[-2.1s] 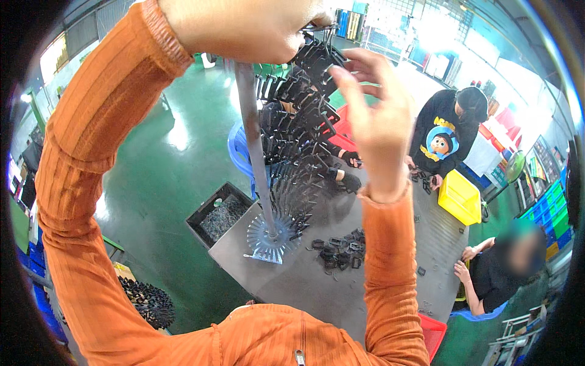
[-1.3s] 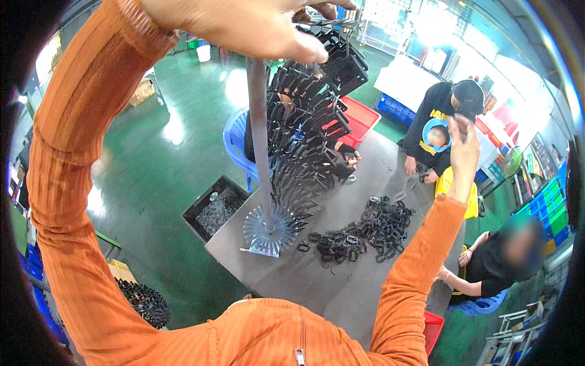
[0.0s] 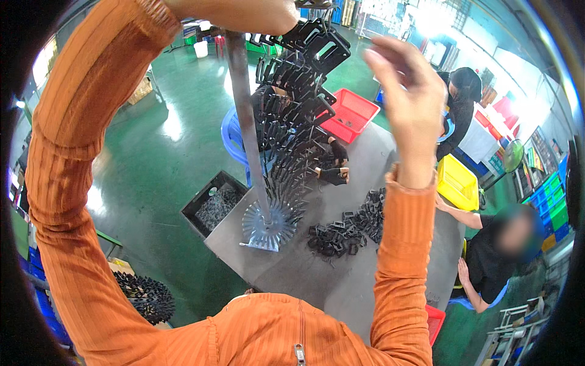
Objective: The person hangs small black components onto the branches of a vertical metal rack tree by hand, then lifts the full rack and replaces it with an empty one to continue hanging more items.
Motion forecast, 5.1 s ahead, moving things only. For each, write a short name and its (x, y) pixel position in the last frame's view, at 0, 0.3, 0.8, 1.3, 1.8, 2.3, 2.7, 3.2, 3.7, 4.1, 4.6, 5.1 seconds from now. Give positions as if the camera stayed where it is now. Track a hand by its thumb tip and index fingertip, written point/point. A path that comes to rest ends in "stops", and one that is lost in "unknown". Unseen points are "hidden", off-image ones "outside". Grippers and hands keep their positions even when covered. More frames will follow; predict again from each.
metal rack pole with slotted discs: (245, 119) (244, 123) (237, 113) (245, 109) (250, 116) (250, 130) (245, 123) (246, 124) (245, 121) (250, 121) (255, 120) (239, 115)
chain of black buckles: hidden (324, 82) (388, 173) hidden hidden hidden hidden hidden hidden hidden hidden hidden
chain of black buckles: hidden hidden hidden (324, 79) (336, 97) (397, 169) hidden hidden hidden hidden hidden hidden
chain of black buckles: hidden hidden hidden hidden hidden hidden (325, 92) (362, 148) hidden hidden hidden hidden
chain of black buckles: hidden hidden hidden hidden hidden hidden hidden hidden hidden (326, 89) (345, 106) (396, 160)
left hand: (292, 17)/(318, 11) (266, 15)/(298, 18) (276, 18)/(304, 1) (275, 1)/(315, 6) (292, 3)/(342, 2) (297, 23)/(324, 5) (278, 26)/(297, 21) (256, 17)/(304, 13) (275, 21)/(326, 15) (288, 48)/(319, 16) (288, 19)/(308, 21) (264, 20)/(289, 9)
right hand: (371, 65)/(375, 50) (327, 37)/(324, 29) (419, 100)/(422, 93) (319, 29)/(328, 24) (350, 31)/(341, 26) (418, 116)/(422, 110) (318, 32)/(320, 31) (392, 68)/(381, 73) (388, 81)/(393, 87) (331, 37)/(337, 30) (376, 39)/(362, 32) (417, 93)/(421, 93)

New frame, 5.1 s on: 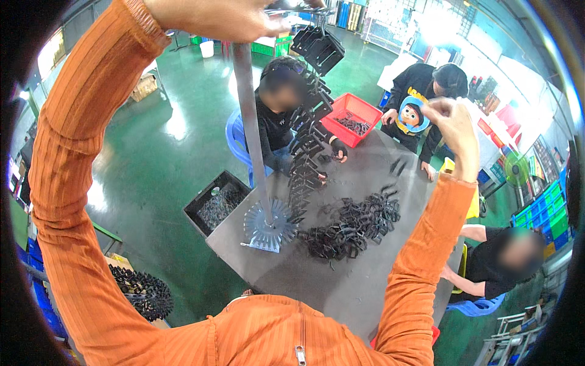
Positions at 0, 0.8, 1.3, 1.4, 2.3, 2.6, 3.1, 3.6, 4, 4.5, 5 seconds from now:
metal rack pole with slotted discs: (249, 119) (266, 120) (275, 123) (276, 124) (262, 123) (258, 124) (272, 133) (254, 120) (257, 125) (263, 125) (264, 124)
chain of black buckles: hidden hidden hidden hidden hidden (330, 108) (349, 134) (396, 169) hidden hidden hidden
chain of black buckles: hidden hidden hidden hidden hidden hidden hidden hidden (325, 111) (401, 167) hidden
left hand: (277, 26)/(301, 15) (308, 44)/(321, 37) (323, 41)/(334, 30) (327, 46)/(336, 40) (325, 42)/(344, 15) (298, 28)/(326, 27) (316, 34)/(352, 30) (297, 24)/(328, 16) (302, 38)/(315, 32) (301, 35)/(342, 29) (316, 33)/(335, 31)
right hand: (421, 101)/(425, 102) (381, 56)/(363, 56) (376, 52)/(363, 56) (369, 52)/(357, 56) (399, 90)/(399, 81) (330, 42)/(331, 46) (400, 68)/(378, 58) (417, 105)/(419, 98) (328, 46)/(331, 40) (430, 108)/(429, 106) (336, 57)/(343, 47)

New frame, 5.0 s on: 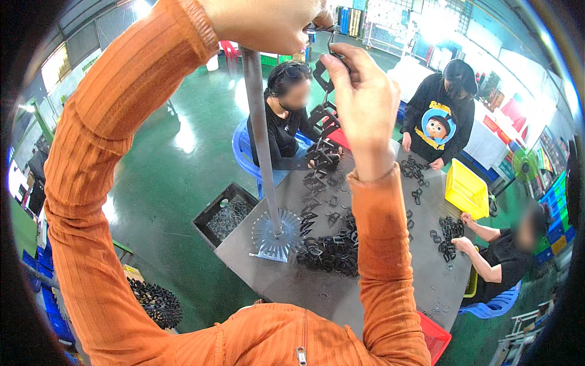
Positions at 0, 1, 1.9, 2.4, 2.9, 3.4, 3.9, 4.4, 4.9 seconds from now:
metal rack pole with slotted discs: (259, 128) (259, 116) hidden hidden (183, 115) (105, 110) (93, 148) (84, 170) (88, 183)
chain of black buckles: (324, 119) (320, 114) (388, 173) hidden hidden hidden hidden hidden hidden
left hand: (299, 36)/(320, 34) (298, 37)/(304, 33) unknown
right hand: (325, 59)/(331, 49) (380, 86)/(394, 63) (415, 99)/(415, 100) (276, 113)/(281, 92) (184, 91)/(190, 98) (93, 102)/(98, 110) (97, 166)/(102, 169) (89, 183)/(94, 183) (93, 198)/(95, 194)

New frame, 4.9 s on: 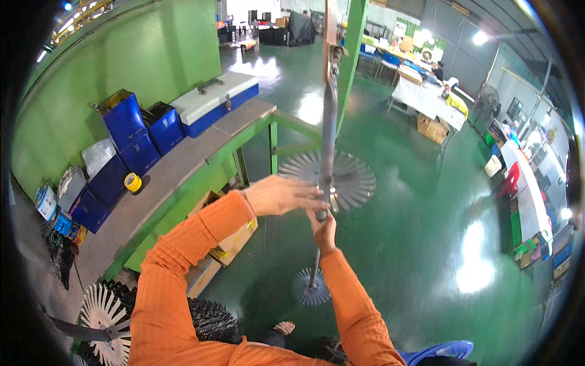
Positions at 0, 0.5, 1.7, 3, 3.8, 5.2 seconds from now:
metal rack pole with slotted discs: (324, 201) (307, 184) hidden hidden hidden outside
left hand: (294, 204)/(326, 205) (274, 167)/(297, 165) outside unknown
right hand: (306, 209)/(315, 204) (346, 274)/(351, 270) outside unknown

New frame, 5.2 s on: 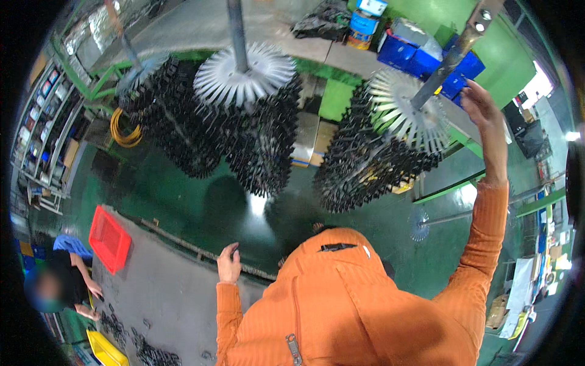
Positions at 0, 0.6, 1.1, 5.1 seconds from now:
metal rack loaded with black buckles: (379, 142) (385, 134) (375, 148) outside
left hand: (236, 252)/(236, 244) (280, 236)/(278, 230) (299, 254)/(295, 248) (301, 312)/(292, 302)
right hand: (467, 101)/(468, 84) (413, 69)/(402, 61) (399, 66)/(389, 57) unknown

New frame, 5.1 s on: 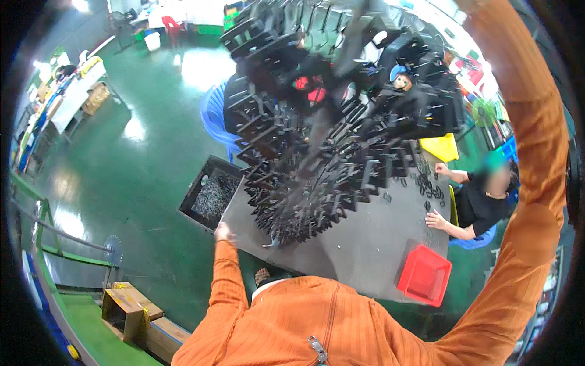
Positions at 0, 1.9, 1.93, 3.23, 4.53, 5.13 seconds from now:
metal rack loaded with black buckles: (324, 128) (425, 171) (423, 172) (432, 156) (429, 157) (403, 170)
left hand: (222, 216)/(231, 227) (443, 105)/(460, 73) (442, 105)/(459, 73) (447, 88)/(459, 56) (439, 82)/(460, 51) (433, 59)/(452, 48)

